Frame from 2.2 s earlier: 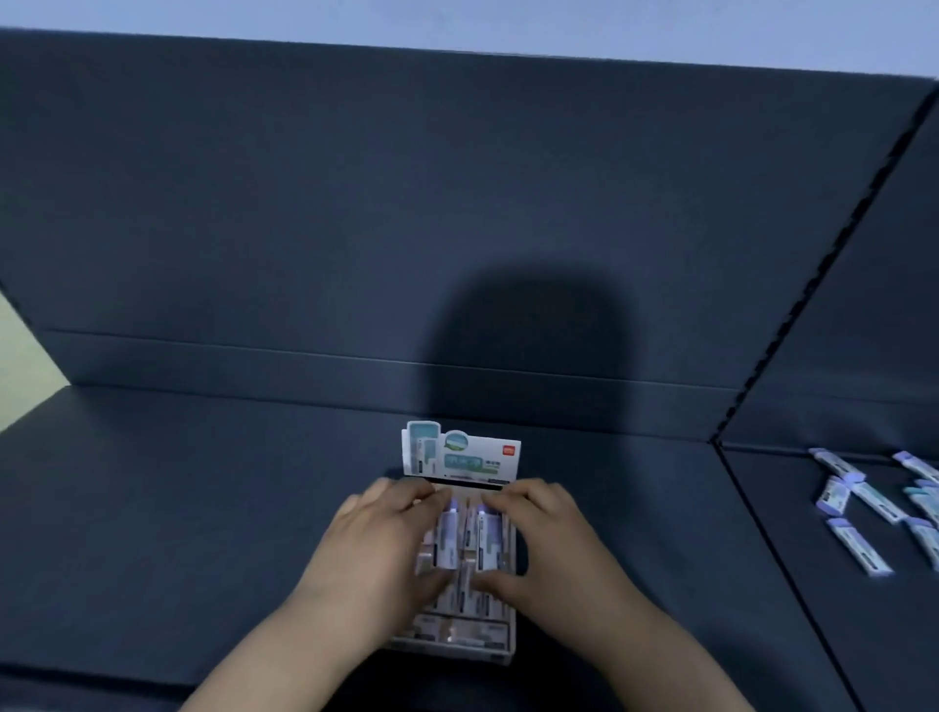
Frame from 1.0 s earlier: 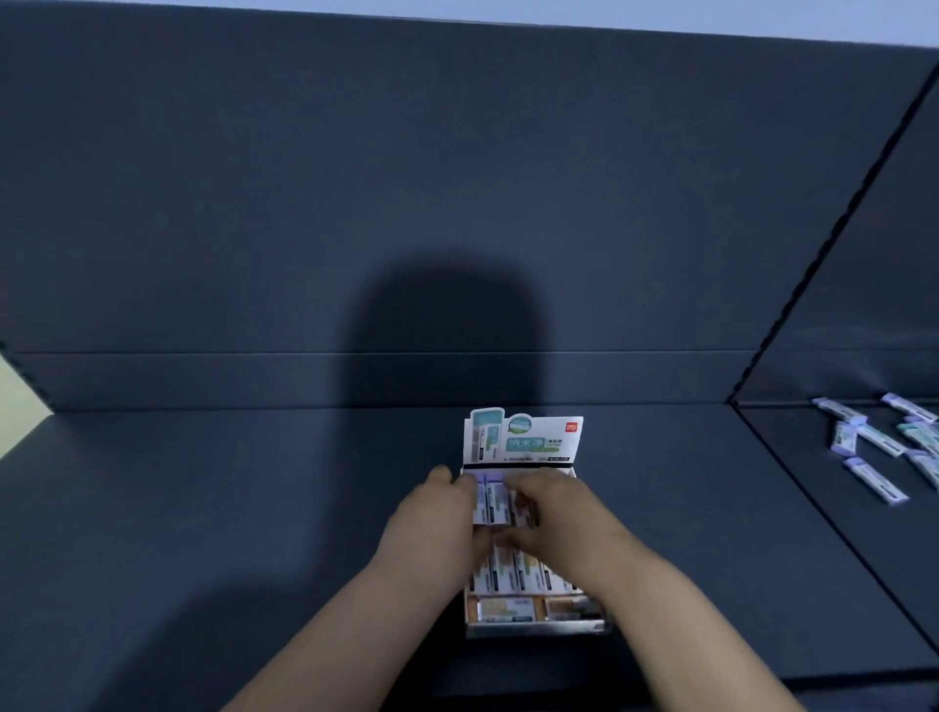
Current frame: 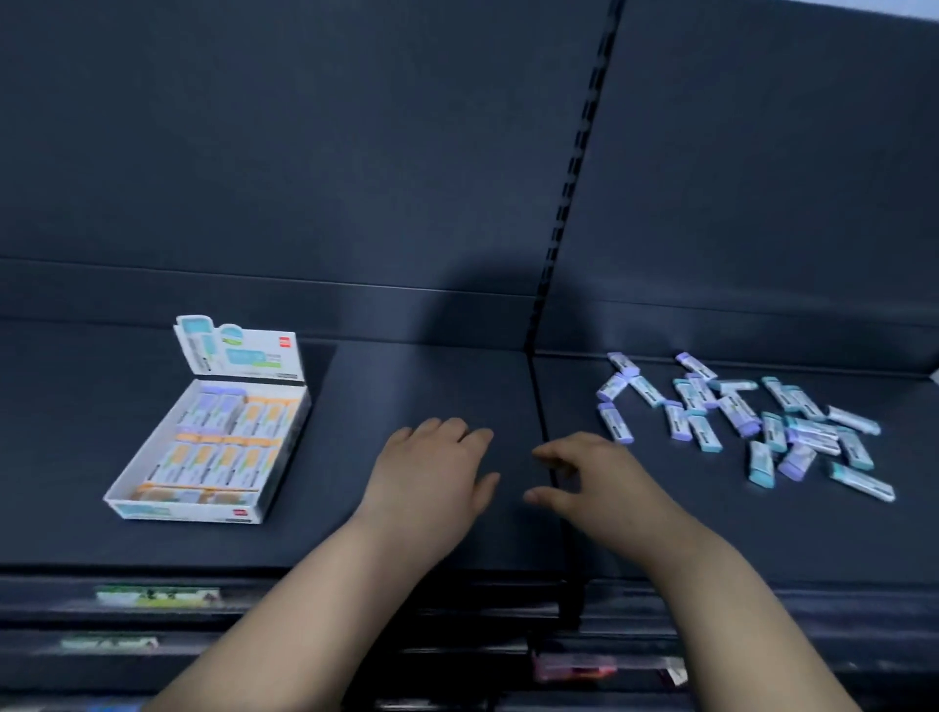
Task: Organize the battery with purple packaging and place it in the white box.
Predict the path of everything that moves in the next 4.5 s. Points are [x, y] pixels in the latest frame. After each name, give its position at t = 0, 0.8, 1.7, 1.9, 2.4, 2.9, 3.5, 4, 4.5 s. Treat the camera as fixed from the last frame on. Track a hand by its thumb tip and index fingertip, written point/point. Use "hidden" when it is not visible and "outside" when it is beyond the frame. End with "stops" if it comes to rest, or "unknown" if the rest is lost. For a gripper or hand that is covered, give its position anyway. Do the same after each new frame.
purple-wrapped battery pack: [615, 423] [615, 423] [617, 423] [613, 425] [635, 415] [634, 447] [632, 456] [635, 459] [647, 468]
purple-wrapped battery pack: [678, 421] [678, 421] [675, 420] [675, 422] [690, 420] [689, 431] [671, 452] [678, 456] [685, 462]
left hand: [504, 455]/[499, 401] [573, 454]/[571, 406] [637, 438]/[615, 380] [633, 437]/[613, 384] [649, 436]/[642, 393] [653, 466]/[642, 413] [653, 472]/[626, 407] [662, 477]/[634, 412] [680, 487]/[652, 430]
right hand: [517, 488]/[520, 437] [595, 484]/[603, 453] [675, 437]/[666, 386] [674, 438]/[660, 390] [688, 440]/[676, 387] [685, 451]/[673, 397] [668, 465]/[657, 418] [671, 476]/[651, 412] [688, 480]/[669, 429]

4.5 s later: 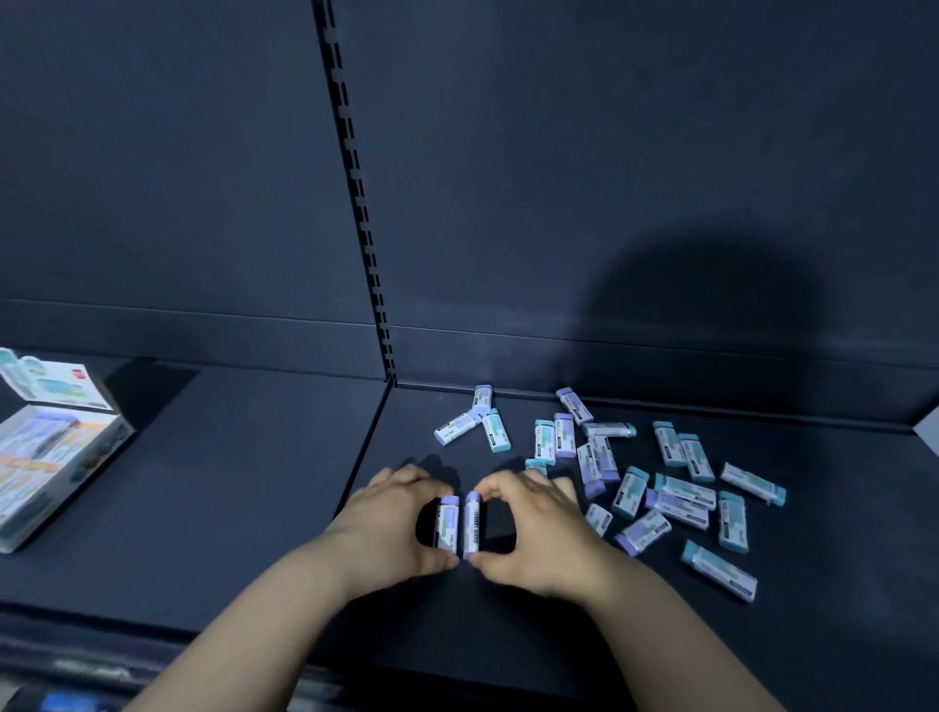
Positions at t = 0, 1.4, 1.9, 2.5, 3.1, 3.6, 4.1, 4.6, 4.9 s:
purple-wrapped battery pack: [448, 526] [122, 498] [27, 487] [39, 434] [48, 435] [52, 436] stops
purple-wrapped battery pack: [471, 526] [131, 499] [37, 485] [55, 439] [88, 440] [74, 440] stops
left hand: [466, 555]/[465, 481] [126, 541]/[169, 445] [11, 517]/[76, 444] [36, 451]/[76, 393] [38, 442]/[68, 409] [30, 474]/[43, 442] [158, 504]/[196, 458] [336, 530]/[359, 478] [395, 474]/[406, 446]
right hand: [465, 548]/[468, 483] [93, 543]/[155, 465] outside/[61, 455] [29, 463]/[81, 402] [62, 489]/[90, 452] [45, 438]/[86, 409] [185, 535]/[230, 487] [381, 557]/[411, 506] [440, 517]/[465, 476]

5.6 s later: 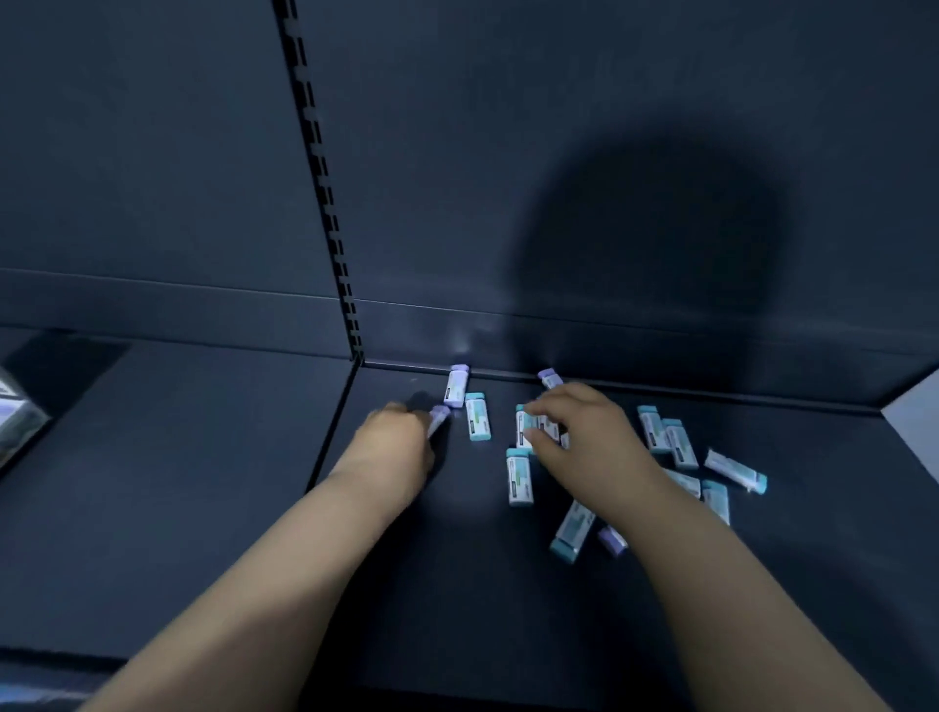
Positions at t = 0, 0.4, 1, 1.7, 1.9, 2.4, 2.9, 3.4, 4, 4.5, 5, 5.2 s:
purple-wrapped battery pack: [436, 421] [398, 451] [397, 452] [420, 477] [420, 476] [424, 455] [418, 466] [406, 487] [414, 501] [398, 506] [225, 500] [92, 485]
purple-wrapped battery pack: [456, 385] [456, 383] [448, 447] [455, 492] [451, 500] [461, 499] [451, 515] [453, 515] [454, 508] [433, 509] [252, 501] [104, 487]
left hand: [428, 424]/[438, 401] [369, 459]/[379, 466] [388, 459]/[393, 451] [415, 491]/[403, 476] [411, 490]/[411, 472] [427, 451]/[439, 432] [427, 457]/[433, 459] [410, 522]/[435, 446] [415, 538]/[433, 446] [399, 548]/[417, 467] [230, 550]/[248, 443] [92, 537]/[115, 431]
right hand: [525, 427]/[520, 403] [445, 400]/[454, 364] [428, 469]/[441, 400] [437, 522]/[449, 460] [431, 524]/[449, 465] [436, 520]/[455, 451] [432, 535]/[432, 471] [436, 532]/[440, 500] [438, 527]/[446, 461] [418, 533]/[436, 448] [227, 544]/[245, 441] [80, 528]/[103, 425]

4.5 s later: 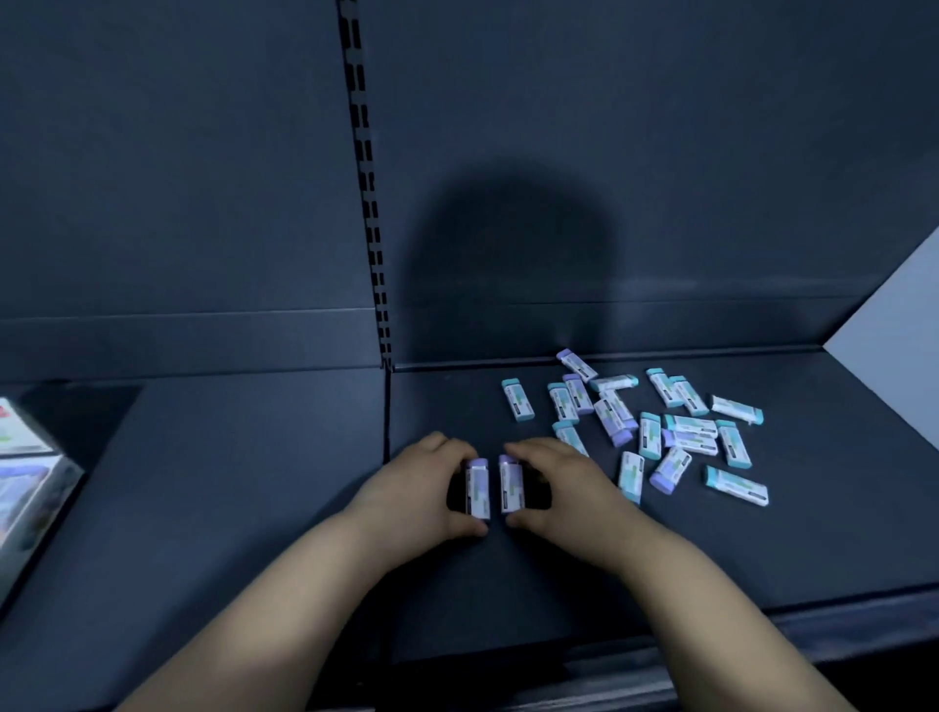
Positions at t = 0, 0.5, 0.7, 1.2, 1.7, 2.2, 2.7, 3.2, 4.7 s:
purple-wrapped battery pack: [478, 489] [341, 506] [197, 518] outside outside outside outside hidden hidden
purple-wrapped battery pack: [511, 484] [371, 500] [220, 514] outside outside [14, 497] outside outside hidden
left hand: [492, 524]/[485, 451] [360, 549]/[348, 449] [213, 568]/[208, 461] outside outside outside outside outside [537, 495]/[532, 447]
right hand: [503, 508]/[498, 431] [358, 543]/[348, 446] [205, 559]/[201, 454] outside outside [10, 519]/[29, 495] outside outside [569, 492]/[571, 449]

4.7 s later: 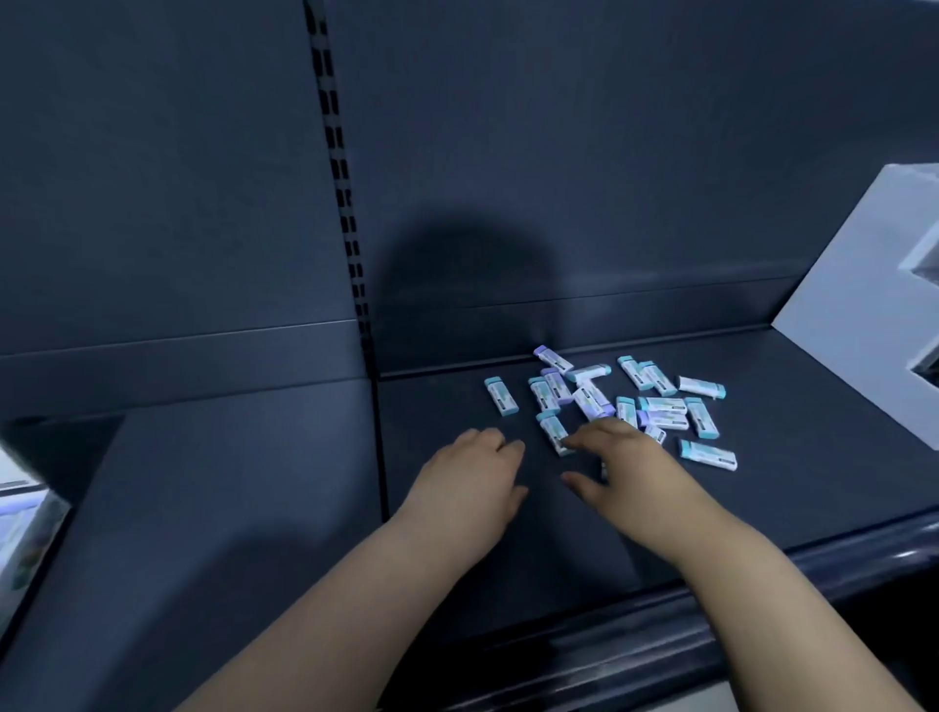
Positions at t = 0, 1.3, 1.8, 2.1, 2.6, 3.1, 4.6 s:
purple-wrapped battery pack: [654, 435] [667, 453] [668, 469] [671, 466] [653, 473] [654, 477] [232, 556]
purple-wrapped battery pack: [590, 405] [590, 405] [592, 402] [593, 395] [643, 495] [644, 484] [156, 586]
left hand: [530, 479]/[521, 435] [661, 437]/[655, 429] [610, 415]/[580, 403] [566, 403]/[572, 394] [626, 456]/[623, 448] [653, 500]/[624, 447] [201, 617]/[204, 524]
right hand: [559, 473]/[557, 434] [669, 453]/[657, 443] [669, 445]/[669, 456] [670, 466]/[661, 446] [660, 499]/[643, 459] [669, 504]/[649, 464] [205, 614]/[203, 503]

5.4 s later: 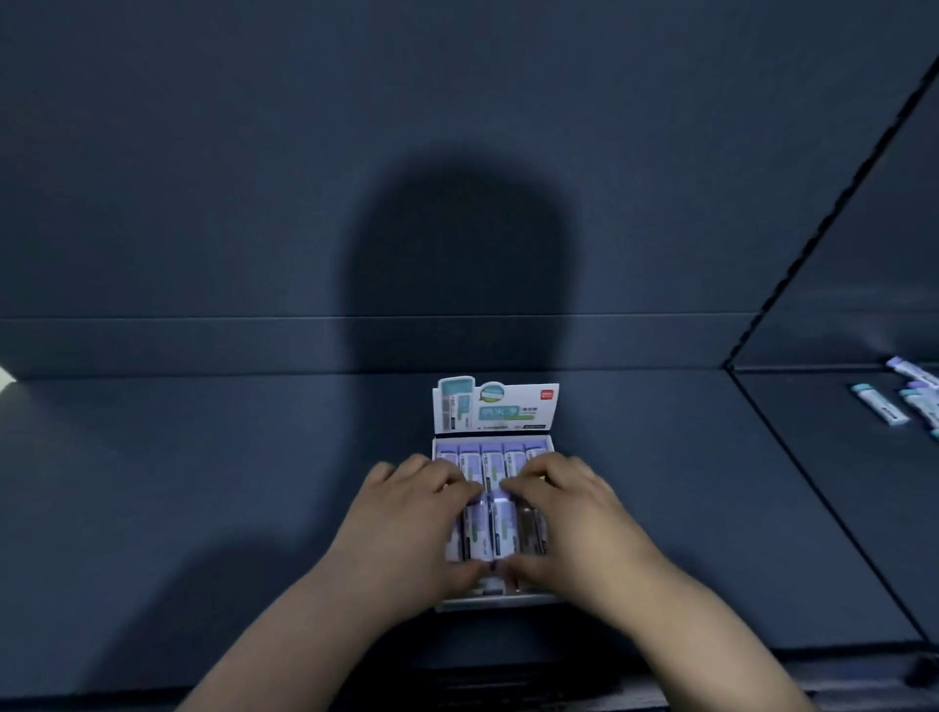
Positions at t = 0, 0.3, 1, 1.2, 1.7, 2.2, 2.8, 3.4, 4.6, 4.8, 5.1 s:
purple-wrapped battery pack: [477, 530] [475, 534] [479, 532] [478, 533] [477, 528] [490, 531] [507, 535] [507, 535] hidden hidden hidden
left hand: [499, 580]/[480, 522] [495, 585]/[478, 515] [496, 546]/[482, 484] [498, 543]/[484, 485] [499, 536]/[491, 468] [602, 518]/[584, 467] outside outside outside outside outside
right hand: [486, 557]/[492, 471] [480, 565]/[476, 470] [498, 591]/[499, 545] [499, 586]/[494, 539] [497, 528]/[501, 471] [592, 526]/[585, 469] outside/[938, 513] outside outside outside outside

